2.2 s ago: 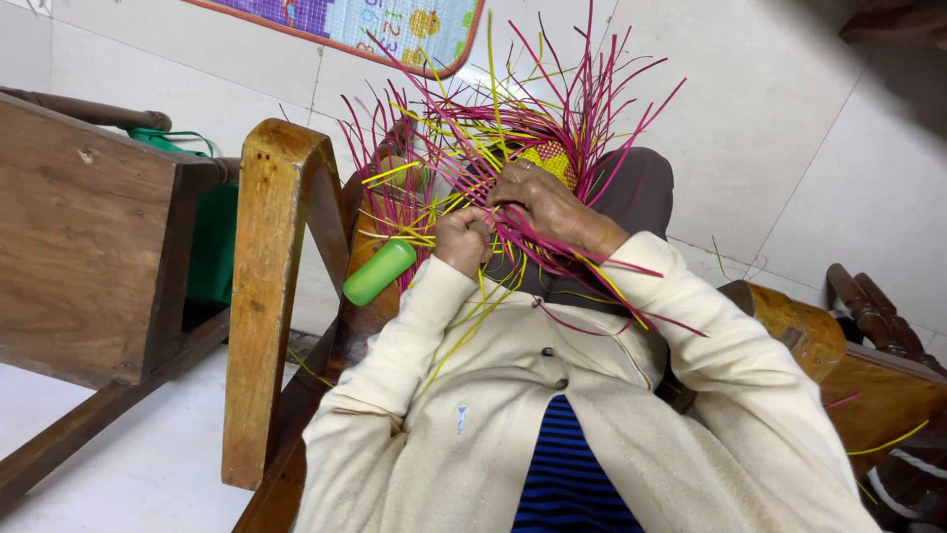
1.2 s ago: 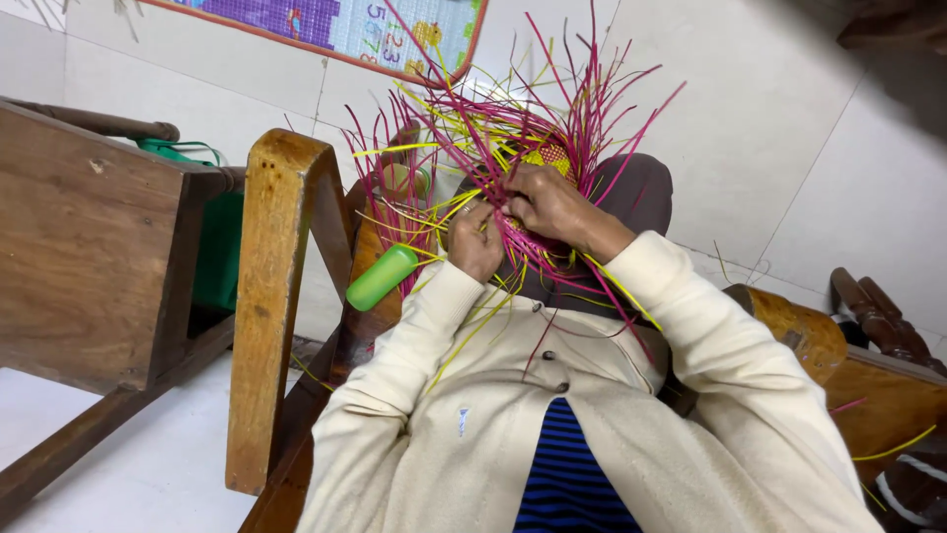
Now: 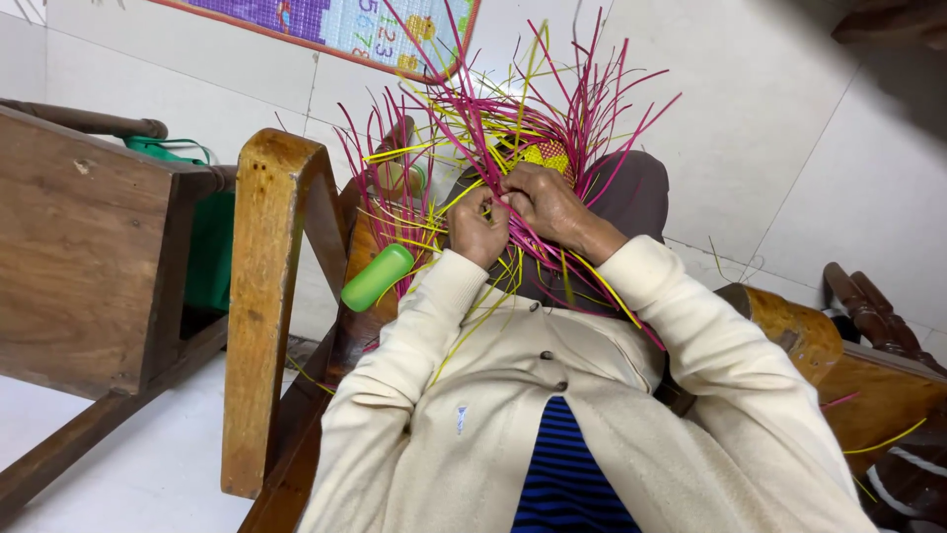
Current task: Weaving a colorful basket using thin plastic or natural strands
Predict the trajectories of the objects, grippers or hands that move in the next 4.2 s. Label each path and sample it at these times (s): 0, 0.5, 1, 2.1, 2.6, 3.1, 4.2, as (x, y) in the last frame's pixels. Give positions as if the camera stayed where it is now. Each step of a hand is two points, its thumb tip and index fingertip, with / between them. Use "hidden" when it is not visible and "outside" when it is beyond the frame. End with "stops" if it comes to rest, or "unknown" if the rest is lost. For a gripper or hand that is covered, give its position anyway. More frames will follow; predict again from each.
left hand: (498, 202)/(501, 199) (496, 206)/(499, 214) (497, 202)/(506, 204) (513, 194)/(521, 192) (524, 194)/(512, 173) (525, 183)/(517, 171) (520, 171)/(515, 174)
right hand: (504, 197)/(502, 193) (511, 216)/(499, 216) (506, 180)/(502, 184) (526, 228)/(534, 220) (517, 236)/(528, 223) (538, 184)/(531, 179) (481, 229)/(480, 233)

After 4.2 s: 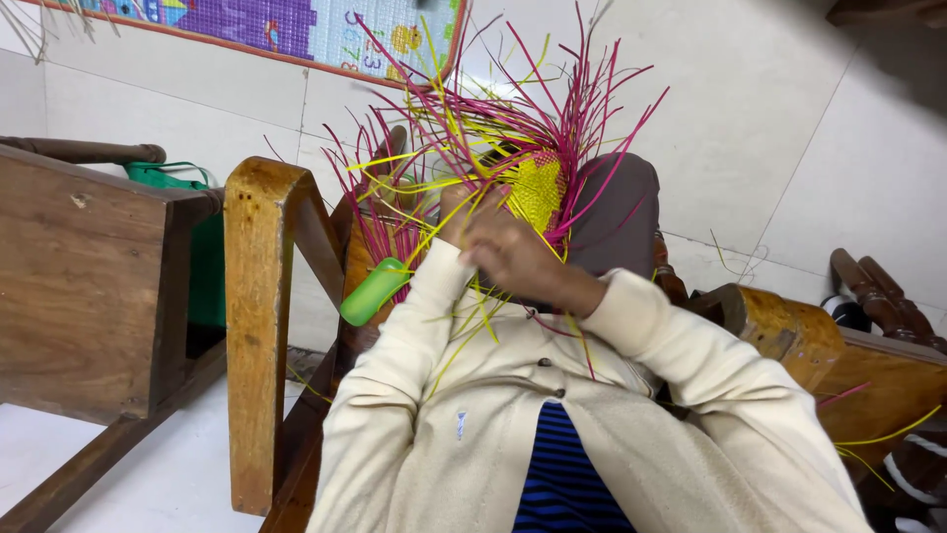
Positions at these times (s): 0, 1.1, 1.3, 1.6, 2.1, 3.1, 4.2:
left hand: (507, 183)/(502, 186) (493, 192)/(499, 198) (497, 203)/(497, 206) (492, 207)/(497, 211) (505, 198)/(506, 210) (500, 197)/(509, 202) (516, 190)/(511, 183)
right hand: (467, 249)/(466, 252) (509, 190)/(498, 189) (485, 178)/(484, 184) (503, 197)/(509, 192) (519, 223)/(523, 228) (512, 203)/(511, 210) (521, 191)/(509, 182)

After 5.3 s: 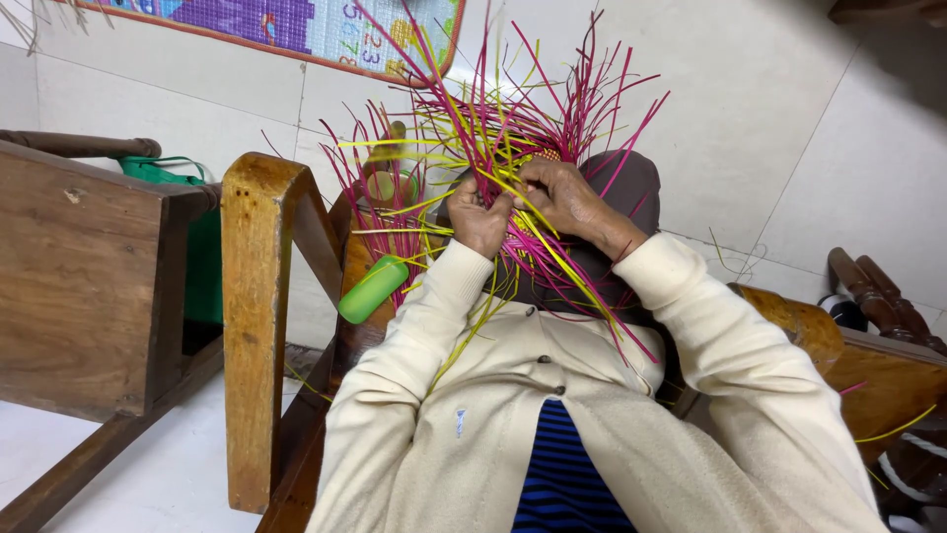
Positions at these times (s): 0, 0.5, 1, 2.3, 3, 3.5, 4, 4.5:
left hand: (510, 190)/(505, 182) (506, 197)/(503, 204) (496, 203)/(499, 209) (500, 193)/(510, 197) (502, 198)/(505, 210) (509, 196)/(512, 203) (511, 192)/(513, 194) (513, 198)/(514, 191)
right hand: (519, 191)/(515, 195) (466, 336)/(457, 330) (518, 198)/(502, 181) (516, 191)/(512, 192) (510, 184)/(508, 182) (533, 221)/(529, 221) (517, 184)/(510, 181) (516, 198)/(512, 198)

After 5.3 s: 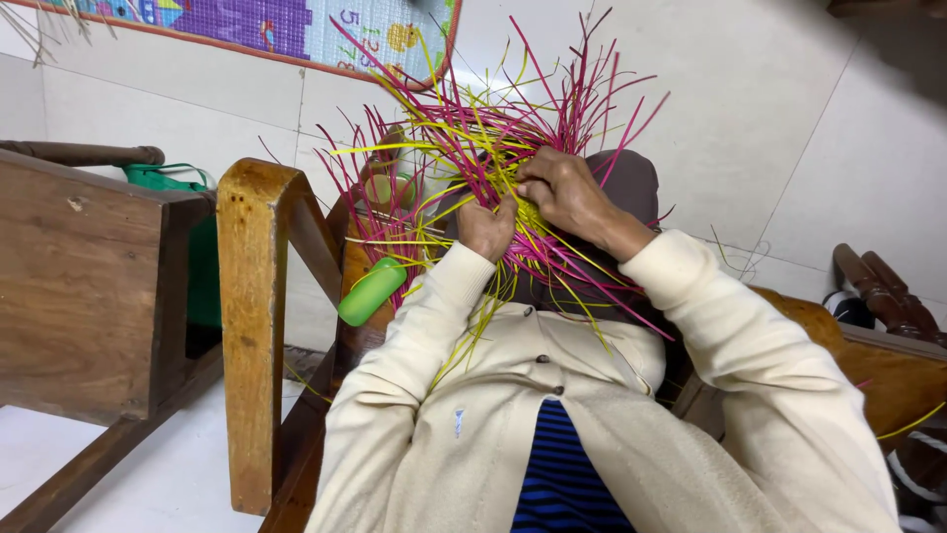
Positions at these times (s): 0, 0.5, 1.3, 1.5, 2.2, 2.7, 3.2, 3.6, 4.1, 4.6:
pink and yellow woven basket: (524, 197) (519, 196) (522, 199) (524, 200) (532, 205) stops
left hand: (506, 198)/(511, 203) (503, 201)/(507, 208) (492, 183)/(491, 197) (494, 206)/(495, 213) (495, 215)/(506, 214) (484, 231)/(494, 225) (484, 232)/(492, 224) (488, 234)/(497, 232) (499, 233)/(498, 231) (490, 227)/(499, 226)
right hand: (521, 186)/(517, 184) (532, 223)/(533, 225) (532, 261)/(523, 267) (536, 263)/(526, 264) (523, 218)/(530, 217) (532, 220)/(535, 214) (518, 226)/(500, 222) (494, 245)/(484, 240) (504, 265)/(492, 233) (508, 242)/(510, 243)

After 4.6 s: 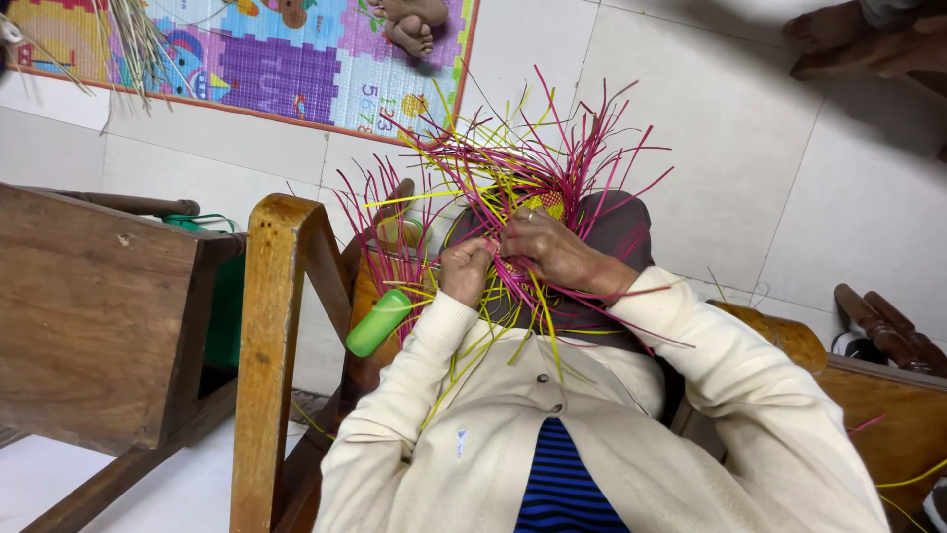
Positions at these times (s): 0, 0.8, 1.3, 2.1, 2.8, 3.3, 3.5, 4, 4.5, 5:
left hand: (488, 253)/(496, 252) (499, 245)/(508, 241) (504, 242)/(507, 238) (507, 242)/(514, 238) (515, 244)/(514, 254) (513, 237)/(517, 245) (511, 242)/(514, 248) (514, 241)/(518, 242) (511, 232)/(513, 240) (493, 248)/(496, 249)
right hand: (501, 258)/(502, 259) (500, 238)/(502, 235) (503, 222)/(503, 222) (516, 217)/(513, 214) (500, 226)/(502, 229) (520, 263)/(518, 266) (533, 257)/(527, 256) (537, 246)/(537, 242) (499, 275)/(503, 280) (493, 266)/(494, 260)

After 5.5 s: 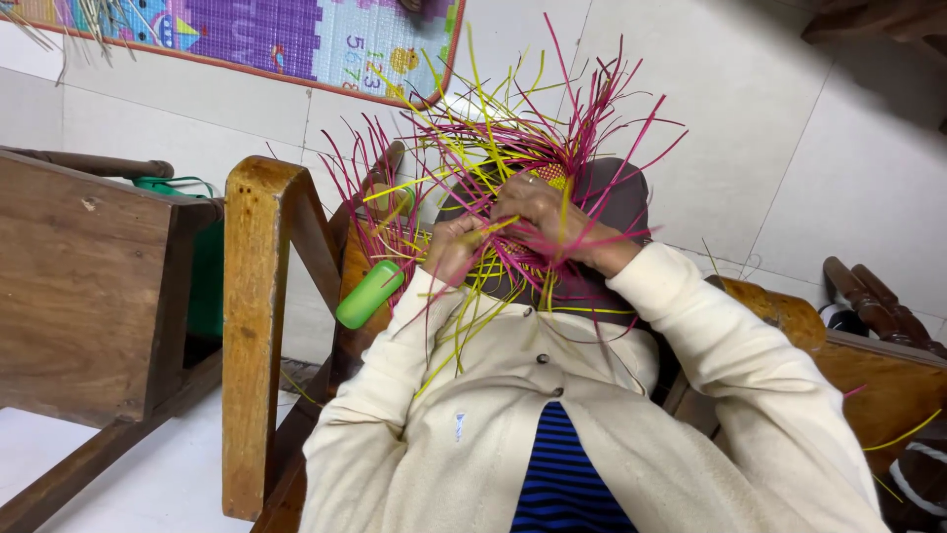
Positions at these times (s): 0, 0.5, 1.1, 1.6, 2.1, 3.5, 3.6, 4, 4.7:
left hand: (486, 237)/(492, 234) (486, 231)/(487, 231) (489, 229)/(498, 227) (502, 229)/(503, 238) (494, 226)/(501, 222) (501, 217)/(509, 212) (498, 217)/(505, 212) (499, 214)/(504, 207) (499, 224)/(508, 221)
right hand: (492, 229)/(493, 224) (495, 230)/(493, 220) (494, 225)/(500, 223) (505, 219)/(504, 220) (502, 220)/(503, 213) (499, 185)/(501, 183) (503, 211)/(510, 189) (512, 220)/(509, 219) (490, 198)/(487, 201)

